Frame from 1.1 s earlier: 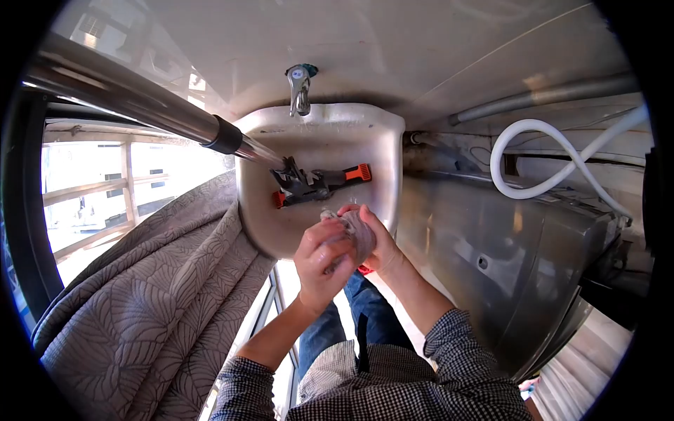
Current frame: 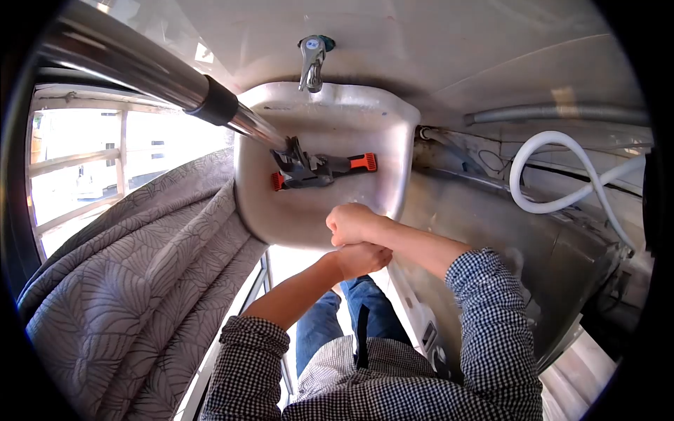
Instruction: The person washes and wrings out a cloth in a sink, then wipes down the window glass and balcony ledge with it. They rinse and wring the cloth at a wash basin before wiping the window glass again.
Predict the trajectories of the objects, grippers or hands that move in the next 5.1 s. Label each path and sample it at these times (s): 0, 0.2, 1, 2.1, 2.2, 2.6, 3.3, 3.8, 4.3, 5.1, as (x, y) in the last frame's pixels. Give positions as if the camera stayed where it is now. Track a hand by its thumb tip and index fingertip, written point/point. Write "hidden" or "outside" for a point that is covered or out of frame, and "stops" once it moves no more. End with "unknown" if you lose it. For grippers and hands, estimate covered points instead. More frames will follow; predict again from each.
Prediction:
pinkish-grey cloth: hidden hidden (243, 381) outside outside outside outside outside outside outside
left hand: (378, 256)/(384, 250) (375, 257)/(382, 252) (223, 381)/(225, 376) outside outside outside outside outside (227, 419)/outside outside
right hand: (341, 238)/(344, 235) (333, 234)/(334, 231) (254, 383)/(251, 375) outside outside outside outside outside outside outside

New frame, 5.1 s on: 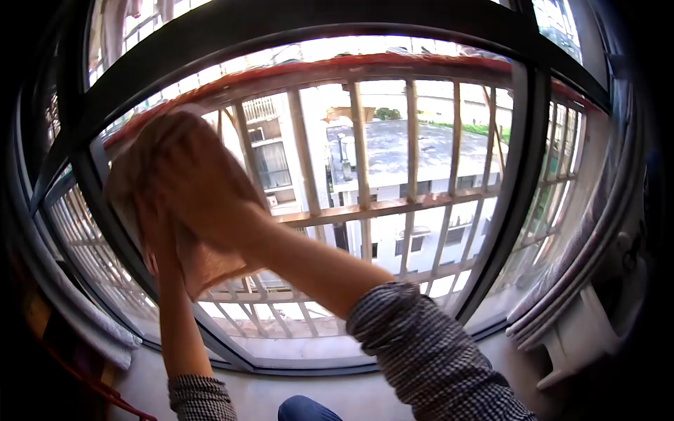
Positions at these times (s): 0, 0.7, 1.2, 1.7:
pinkish-grey cloth: (184, 195) (427, 196) (402, 343) (312, 269)
left hand: (166, 194)/(145, 184) (425, 209)/(400, 183) (390, 349)/(389, 340) (293, 264)/(268, 245)
right hand: (173, 194)/(167, 173) (434, 206)/(449, 174) (409, 339)/(415, 331) (316, 267)/(311, 250)

